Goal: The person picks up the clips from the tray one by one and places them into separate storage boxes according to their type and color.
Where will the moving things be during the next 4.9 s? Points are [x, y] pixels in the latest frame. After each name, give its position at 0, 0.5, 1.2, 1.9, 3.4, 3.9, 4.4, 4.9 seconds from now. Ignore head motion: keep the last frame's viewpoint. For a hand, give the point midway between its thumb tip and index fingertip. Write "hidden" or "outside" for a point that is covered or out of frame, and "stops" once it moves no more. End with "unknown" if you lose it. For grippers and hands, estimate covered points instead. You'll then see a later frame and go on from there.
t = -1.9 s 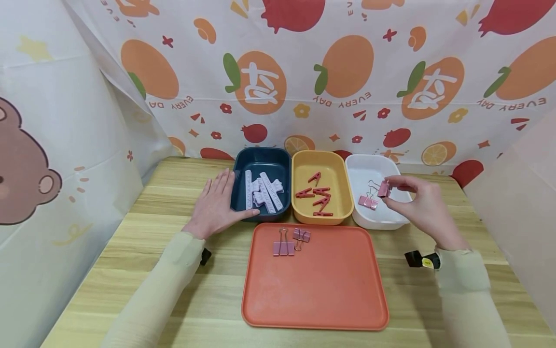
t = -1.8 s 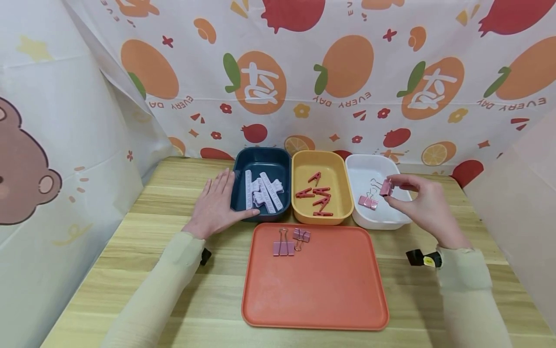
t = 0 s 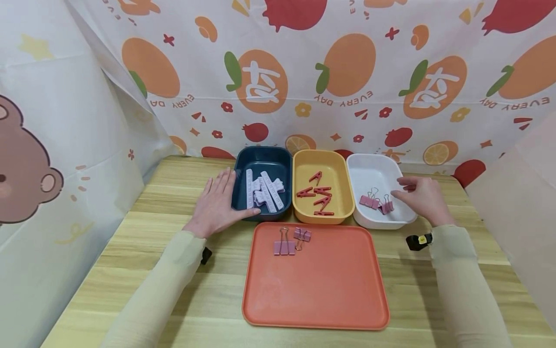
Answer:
right hand: [381, 187] [380, 178] [375, 171] [361, 171] [304, 216] [296, 230] [287, 240] [283, 241]

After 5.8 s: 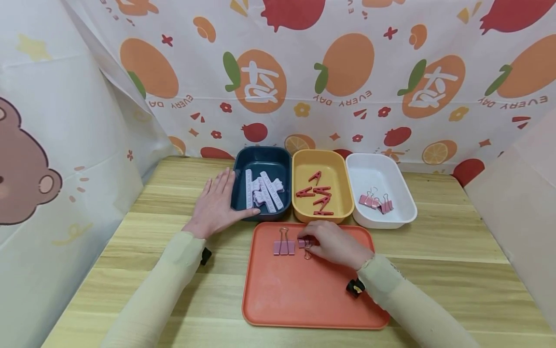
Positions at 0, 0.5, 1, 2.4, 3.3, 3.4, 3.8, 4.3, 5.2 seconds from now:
small pink binder clip: [306, 244] [308, 242] [311, 240] [344, 209] [374, 186] [377, 184] [384, 179] [382, 176] [365, 178]
right hand: [287, 244] [290, 244] [292, 243] [325, 213] [356, 188] [358, 186] [367, 179] [365, 176] [362, 172]

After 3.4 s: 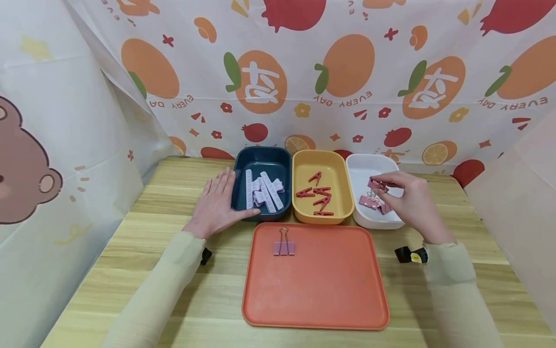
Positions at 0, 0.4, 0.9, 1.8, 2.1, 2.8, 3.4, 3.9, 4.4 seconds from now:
small pink binder clip: [377, 185] [384, 179] [382, 177] [366, 179] stops
right hand: [359, 186] [367, 179] [365, 176] [362, 172] [363, 171] [355, 171] [348, 172] [339, 178] [322, 189]

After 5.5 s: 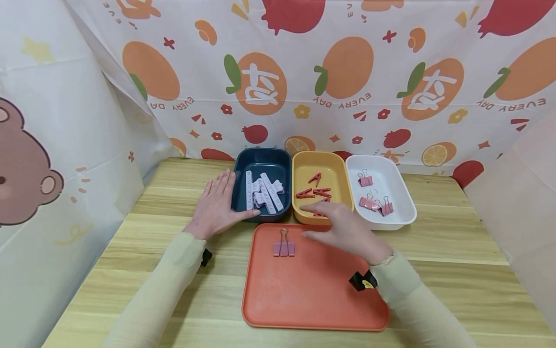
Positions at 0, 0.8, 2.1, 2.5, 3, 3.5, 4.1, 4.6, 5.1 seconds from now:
large pink binder clip: [284, 248] [284, 248] [295, 247] [296, 247] [300, 248] [302, 248] [301, 246] [305, 240] [315, 227]
right hand: [286, 224] [272, 240] [278, 247] [280, 247] [283, 248] [284, 248] [285, 246] [289, 241] [300, 227]

